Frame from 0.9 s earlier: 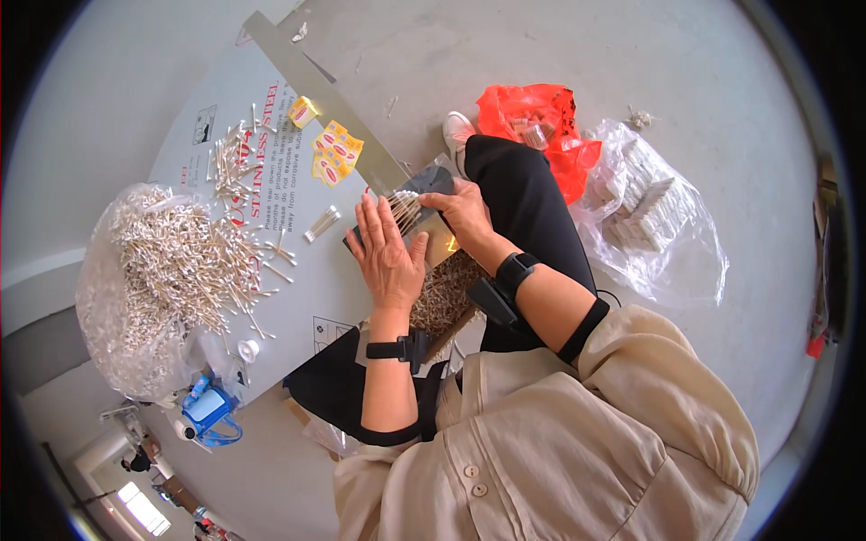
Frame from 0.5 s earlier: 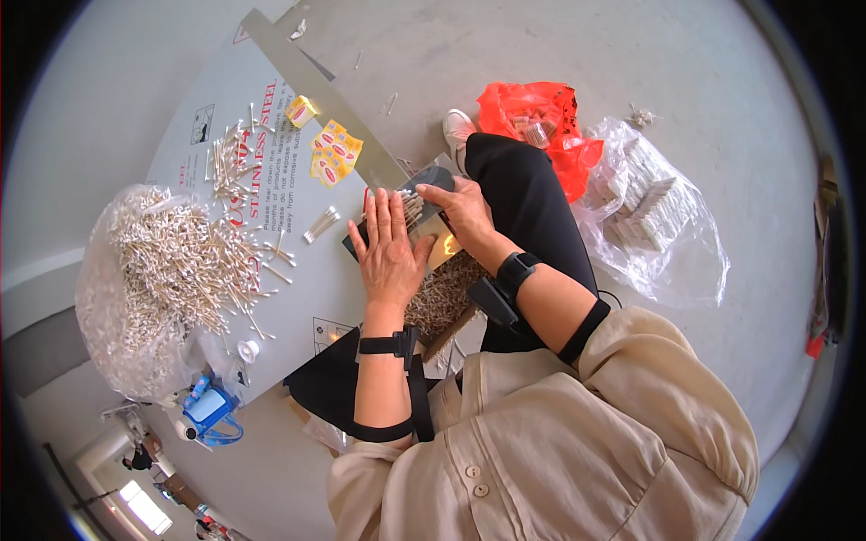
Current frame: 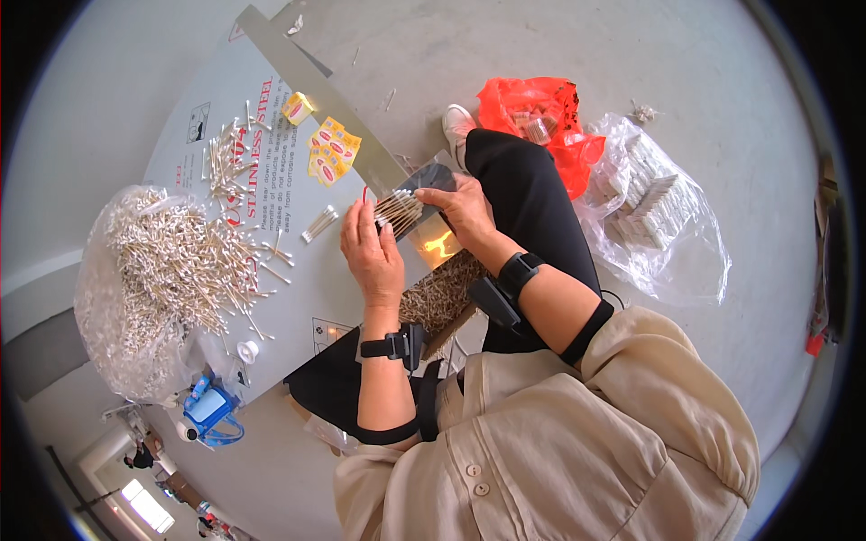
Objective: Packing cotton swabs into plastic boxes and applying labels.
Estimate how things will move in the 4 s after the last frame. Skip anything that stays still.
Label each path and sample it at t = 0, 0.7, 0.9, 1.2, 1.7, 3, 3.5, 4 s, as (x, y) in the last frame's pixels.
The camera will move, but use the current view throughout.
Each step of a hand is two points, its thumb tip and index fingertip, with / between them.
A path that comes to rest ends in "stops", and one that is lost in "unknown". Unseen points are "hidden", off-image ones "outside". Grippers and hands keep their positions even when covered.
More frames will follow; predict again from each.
left hand: (392, 225)/(368, 201) (390, 225)/(375, 204) (382, 221)/(372, 206) (381, 217)/(377, 214) (377, 214)/(374, 213) (382, 223)/(383, 224) (382, 233)/(378, 229) (366, 224)/(366, 220)

